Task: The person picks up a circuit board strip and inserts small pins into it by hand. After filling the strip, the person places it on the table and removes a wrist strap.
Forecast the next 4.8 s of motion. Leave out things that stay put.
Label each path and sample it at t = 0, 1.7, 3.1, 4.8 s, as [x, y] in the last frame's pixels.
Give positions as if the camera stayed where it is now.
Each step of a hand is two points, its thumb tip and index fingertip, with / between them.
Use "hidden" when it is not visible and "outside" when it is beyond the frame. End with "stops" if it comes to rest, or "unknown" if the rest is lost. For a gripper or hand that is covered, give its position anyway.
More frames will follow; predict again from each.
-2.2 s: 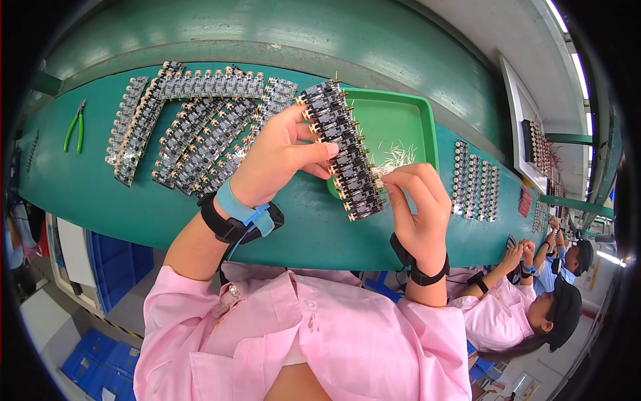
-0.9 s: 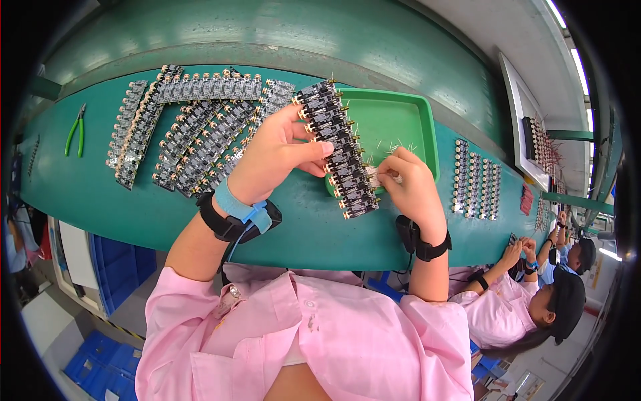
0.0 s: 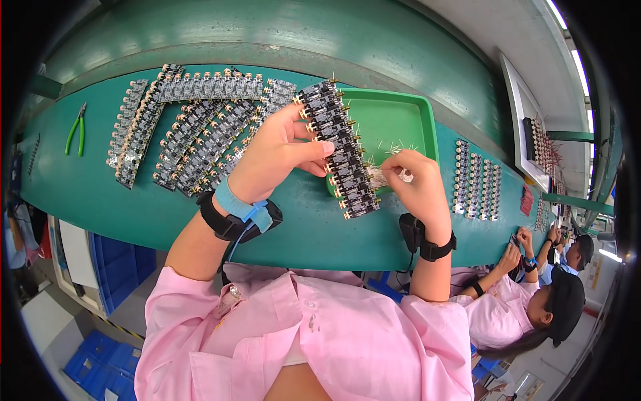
right hand: [391, 172]/[389, 168] [390, 196]/[392, 191] [389, 178]/[389, 168] [393, 196]/[396, 192]

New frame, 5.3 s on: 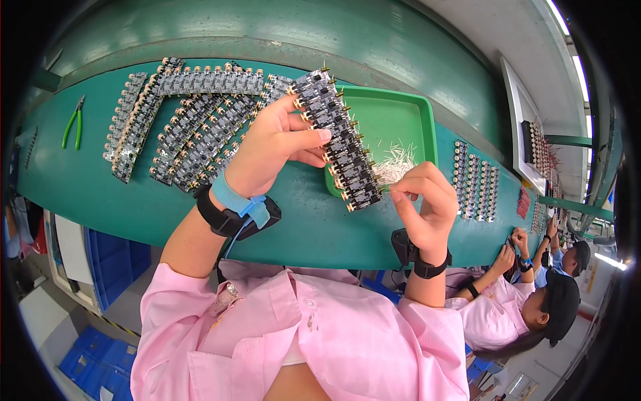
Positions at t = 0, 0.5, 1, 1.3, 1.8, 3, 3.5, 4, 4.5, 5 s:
black circuit board strip: [335, 138] [335, 139] [336, 139] [336, 140] [338, 145] [324, 99] [409, 24] [424, 50] [425, 52] [435, 57]

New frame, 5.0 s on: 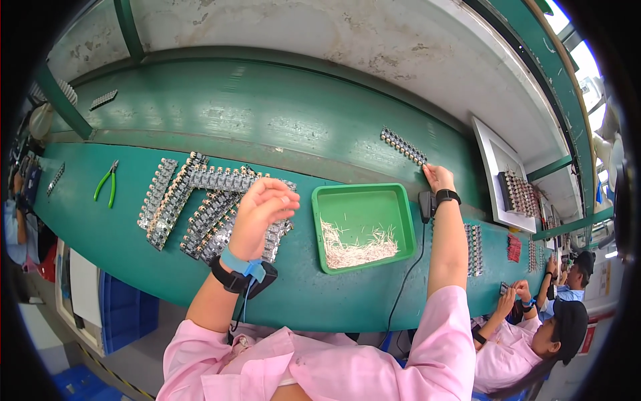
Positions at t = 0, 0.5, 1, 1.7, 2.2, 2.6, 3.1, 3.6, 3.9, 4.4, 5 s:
black circuit board strip: [404, 147] [453, 195] stops
black circuit board strip: [277, 226] [277, 226] [283, 208] [313, 233] [321, 218] [327, 226] [326, 238] [326, 240] [327, 241] [328, 245] [318, 232]
small metal pin: hidden hidden hidden hidden hidden [370, 223] [361, 205] [360, 206] [359, 207] [364, 206] hidden
left hand: [286, 198]/[285, 188] [288, 205]/[272, 180] [288, 225]/[280, 184] [289, 226]/[306, 223] [301, 217]/[313, 207] [316, 245]/[314, 199] [321, 247]/[318, 220] [323, 250]/[321, 224] [319, 251]/[319, 226] [323, 254]/[322, 230] [318, 240]/[316, 211]
right hand: [429, 165]/[429, 163] [436, 167]/[432, 163] [381, 247]/[380, 241] [352, 256]/[347, 248] [351, 253]/[350, 251] [375, 227]/[380, 225] [371, 209]/[375, 209] [368, 210]/[374, 213] [368, 211]/[373, 214] [369, 208]/[373, 209] [358, 241]/[358, 235]

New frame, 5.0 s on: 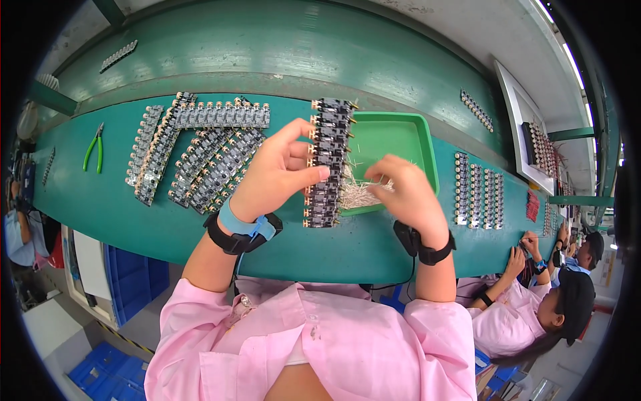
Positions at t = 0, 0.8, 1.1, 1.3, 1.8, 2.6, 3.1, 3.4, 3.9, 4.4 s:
black circuit board strip: [329, 162] [332, 165] [331, 164] [331, 164] [338, 175] [347, 188] [347, 188] [346, 188] [347, 191] [346, 195]
left hand: [328, 175]/[326, 140] [330, 172]/[327, 142] [332, 168]/[326, 143] [333, 168]/[325, 143] [338, 183]/[333, 155] [344, 199]/[343, 168] [345, 200]/[342, 171] [346, 197]/[342, 172] [343, 202]/[345, 171] [344, 206]/[353, 168]
right hand: [376, 178]/[375, 171] [372, 193]/[372, 187] [367, 196]/[362, 190] [370, 193]/[366, 189] [387, 171]/[386, 165] [384, 159]/[390, 156] [382, 158]/[388, 156] [381, 160]/[386, 158] [384, 156]/[388, 153] [386, 158]/[384, 151]

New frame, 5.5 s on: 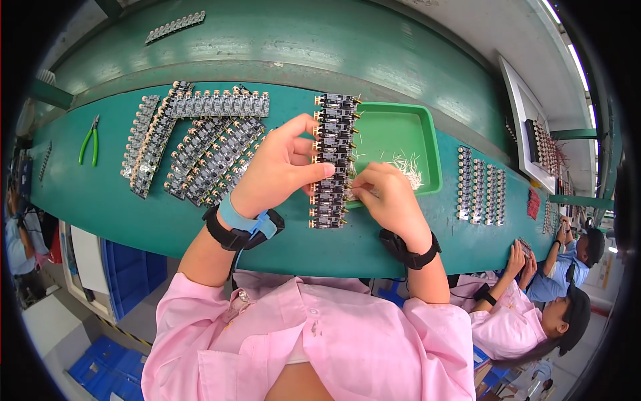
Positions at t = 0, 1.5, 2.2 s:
black circuit board strip: [333, 161] [343, 175] [343, 176]
left hand: [333, 167]/[327, 140] [342, 186]/[342, 153] [343, 185]/[344, 153]
right hand: [360, 191]/[359, 185] [380, 154]/[390, 154] [374, 148]/[381, 148]

